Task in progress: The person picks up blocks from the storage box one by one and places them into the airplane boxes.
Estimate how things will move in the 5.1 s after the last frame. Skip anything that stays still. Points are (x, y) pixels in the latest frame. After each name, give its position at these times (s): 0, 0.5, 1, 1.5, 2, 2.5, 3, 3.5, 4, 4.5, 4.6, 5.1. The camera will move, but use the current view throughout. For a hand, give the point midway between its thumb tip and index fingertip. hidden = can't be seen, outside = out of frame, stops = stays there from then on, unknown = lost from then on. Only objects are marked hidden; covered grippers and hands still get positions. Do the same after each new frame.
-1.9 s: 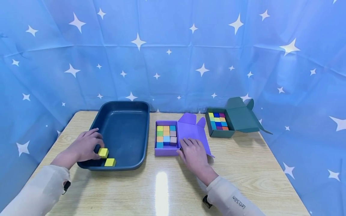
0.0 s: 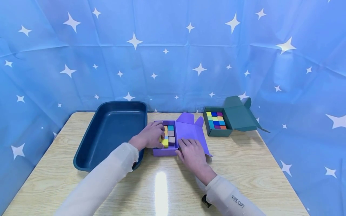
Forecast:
yellow wooden block: (107, 163) (107, 163) (107, 163) (107, 163) (107, 163) (109, 163) (108, 162) (109, 157) (116, 142) (142, 134) (148, 133) (167, 136)
left hand: (169, 144) (167, 144) (167, 142) (149, 136) (121, 148) (113, 162) (111, 164) (112, 159) (119, 144) (146, 134) (152, 134) (171, 137)

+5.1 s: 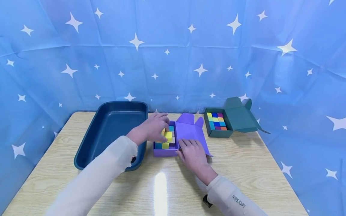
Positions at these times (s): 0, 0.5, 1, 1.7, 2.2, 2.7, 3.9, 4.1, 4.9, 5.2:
yellow wooden block: (168, 136) (174, 142) (173, 145) (171, 146) (174, 148) stops
left hand: (172, 138) (177, 143) (175, 144) (174, 142) (153, 131) (124, 132) (95, 141) stops
right hand: (182, 146) (181, 146) (182, 146) (182, 146) (181, 146) (181, 146) (156, 144) (154, 143) (155, 141) (154, 144)

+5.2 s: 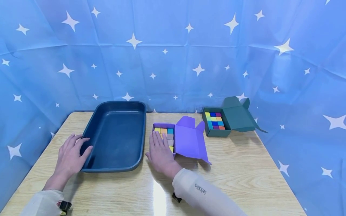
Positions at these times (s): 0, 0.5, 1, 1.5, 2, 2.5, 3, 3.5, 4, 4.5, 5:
purple cardboard box: (176, 141) (177, 145) (177, 147) (181, 148) (191, 148) (199, 147) (205, 147) (208, 148) (210, 150) (216, 150) (217, 150)
right hand: (153, 144) (152, 147) (152, 148) (157, 148) (166, 147) (176, 147) (183, 148) (186, 151) (186, 151) (193, 150) (194, 151)

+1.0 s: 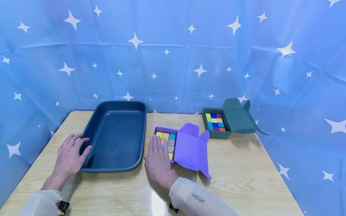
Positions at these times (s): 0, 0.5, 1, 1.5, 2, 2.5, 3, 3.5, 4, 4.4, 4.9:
purple cardboard box: (177, 148) (182, 149) (191, 149) (199, 148) (205, 148) (208, 149) (210, 152) (216, 151) (218, 152) (219, 155) (224, 152)
right hand: (152, 148) (157, 149) (166, 148) (176, 148) (183, 150) (186, 152) (186, 152) (193, 152) (194, 153) (194, 153) (200, 151)

